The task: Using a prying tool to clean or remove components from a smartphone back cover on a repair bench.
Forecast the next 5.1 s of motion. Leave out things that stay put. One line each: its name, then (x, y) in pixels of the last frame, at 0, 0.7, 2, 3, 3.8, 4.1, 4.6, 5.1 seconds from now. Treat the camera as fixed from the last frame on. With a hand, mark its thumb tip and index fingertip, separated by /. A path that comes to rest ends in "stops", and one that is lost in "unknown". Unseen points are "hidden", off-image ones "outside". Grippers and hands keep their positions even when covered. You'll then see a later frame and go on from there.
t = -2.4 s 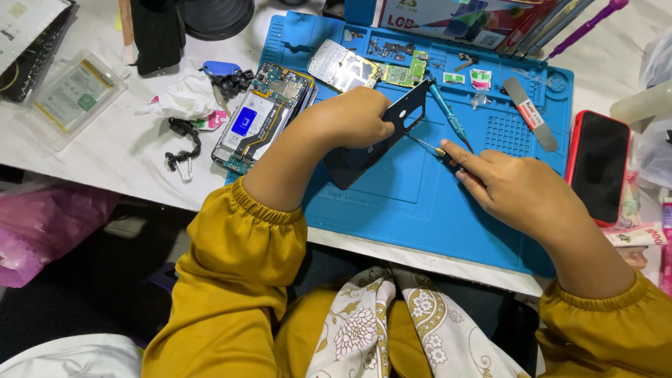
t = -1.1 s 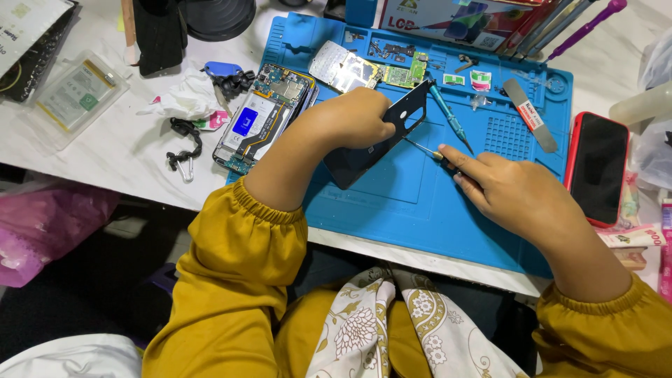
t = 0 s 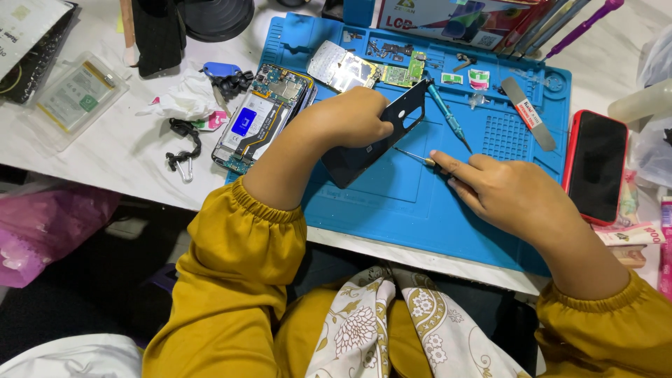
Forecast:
orange and black tool with thin metal tip: (445, 172) (444, 170) (449, 173) (449, 171) (443, 176) (443, 177) (439, 184) (463, 164)
left hand: (386, 124)/(374, 131) (390, 126)/(375, 124) (391, 121)/(383, 120) (396, 123)/(382, 124) (395, 123)/(381, 123) (395, 123)/(382, 122) (397, 126)/(386, 124) (392, 126)/(384, 132)
right hand: (454, 186)/(433, 155) (453, 179)/(433, 151) (460, 179)/(434, 149) (458, 180)/(432, 148) (455, 182)/(427, 154) (455, 180)/(427, 154) (449, 189)/(421, 165) (471, 178)/(454, 143)

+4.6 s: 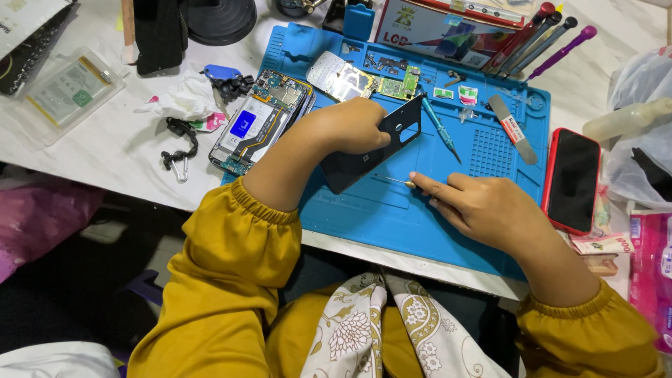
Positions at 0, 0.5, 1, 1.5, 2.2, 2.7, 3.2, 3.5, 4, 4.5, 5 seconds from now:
black smartphone back cover: (372, 148) (371, 148) (371, 148) (369, 147) (372, 147) (372, 147) (371, 147) (372, 146) (372, 146) (420, 82) (421, 81)
orange and black tool with thin metal tip: (427, 192) (449, 175) (449, 175) (446, 182) (451, 173) (449, 175) (448, 174) (447, 175) (452, 175) (482, 156) (478, 155)
left hand: (388, 136)/(377, 134) (383, 136)/(375, 141) (383, 136)/(375, 141) (380, 136)/(375, 143) (382, 133)/(379, 138) (382, 134)/(381, 140) (383, 133)/(379, 140) (383, 133)/(381, 137) (382, 134)/(380, 139) (426, 78)/(426, 87) (427, 81)/(427, 82)
right hand: (436, 197)/(410, 174) (456, 188)/(441, 154) (457, 189)/(440, 155) (457, 194)/(433, 166) (460, 186)/(444, 152) (458, 189)/(441, 157) (456, 186)/(440, 155) (455, 188)/(439, 156) (458, 186)/(440, 157) (480, 162)/(473, 127) (477, 158)/(468, 123)

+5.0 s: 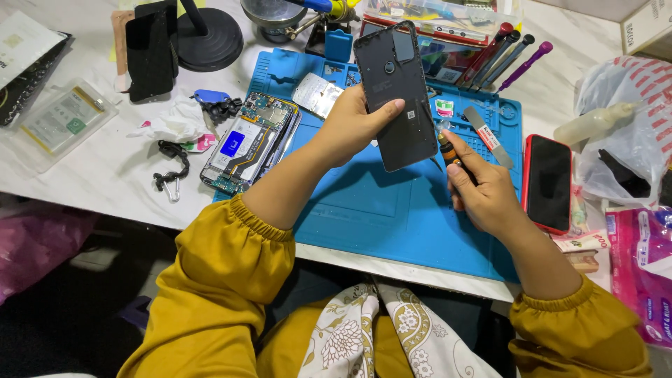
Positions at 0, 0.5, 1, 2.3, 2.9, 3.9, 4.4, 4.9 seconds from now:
black smartphone back cover: (397, 98) (397, 99) (401, 127) (387, 119) (389, 121) (392, 129) stops
orange and black tool with thin metal tip: (455, 164) (466, 163) (448, 167) (442, 166) stops
left hand: (402, 97)/(403, 99) (392, 96)/(402, 99) (399, 113)/(403, 83) (334, 54)/(400, 54) (336, 58)/(408, 61) (348, 64)/(413, 72) stops
right hand: (454, 166)/(443, 134) (466, 157)/(460, 123) (450, 163)/(443, 130) (434, 177)/(442, 133) stops

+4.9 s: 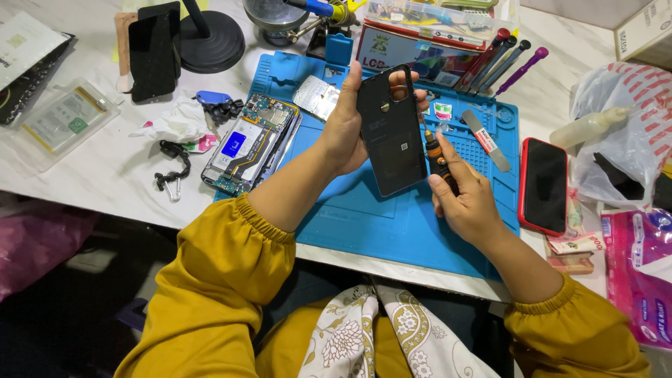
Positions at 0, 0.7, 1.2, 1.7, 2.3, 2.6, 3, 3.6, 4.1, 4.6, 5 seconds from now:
black smartphone back cover: (392, 130) (391, 134) (390, 141) (388, 133) (412, 168) (399, 147) (389, 140) (385, 135) (386, 134) (379, 148) (377, 153)
orange and black tool with thin metal tip: (439, 165) (436, 165) (428, 169) (436, 164) (454, 168) (456, 159) (446, 163) (446, 163) (442, 163) (454, 165) (462, 163)
left hand: (352, 64)/(416, 76) (353, 64)/(415, 78) (359, 68)/(420, 88) (357, 67)/(414, 84) (423, 157)/(429, 143) (412, 129)/(413, 119) (414, 124)/(400, 113) (407, 114)/(393, 104) (410, 113)/(397, 105) (406, 145)/(392, 127) (405, 150)/(390, 134)
right hand: (433, 177)/(440, 133) (431, 176)/(437, 133) (425, 181)/(426, 141) (433, 176)/(438, 133) (446, 167)/(452, 133) (449, 165)/(455, 126) (442, 170)/(442, 134) (444, 170)/(443, 134) (443, 171)/(442, 135) (455, 177)/(447, 141) (462, 172)/(453, 140)

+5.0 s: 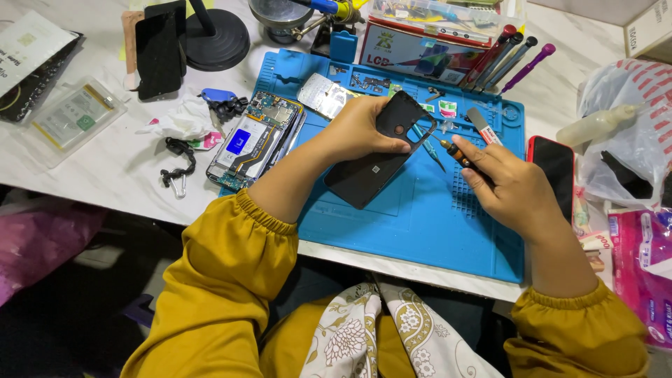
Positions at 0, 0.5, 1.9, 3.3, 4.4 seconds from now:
left hand: (408, 148)/(394, 132) (407, 152)/(394, 136) (406, 162)/(398, 144) (402, 154)/(393, 134) (407, 138)/(393, 126)
right hand: (466, 170)/(456, 138) (466, 174)/(456, 142) (471, 181)/(455, 151) (462, 181)/(449, 151) (471, 165)/(467, 130)

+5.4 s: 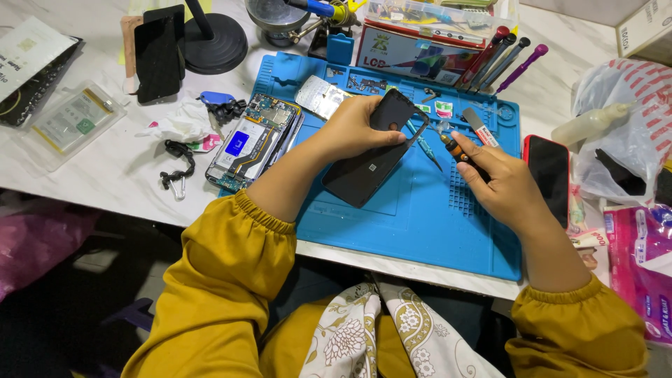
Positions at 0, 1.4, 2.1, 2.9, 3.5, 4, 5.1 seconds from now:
black smartphone back cover: (376, 149) (404, 130) (416, 139) stops
orange and black tool with thin metal tip: (464, 160) (479, 158) (445, 168) stops
left hand: (403, 138)/(390, 127) (403, 100)/(403, 102) (421, 119)/(429, 112) (420, 123)/(429, 117) (420, 127)/(429, 117) (418, 122)/(429, 107) (419, 123)/(428, 115)
right hand: (462, 166)/(455, 133) (479, 160)/(474, 123) (449, 167)/(437, 138) stops

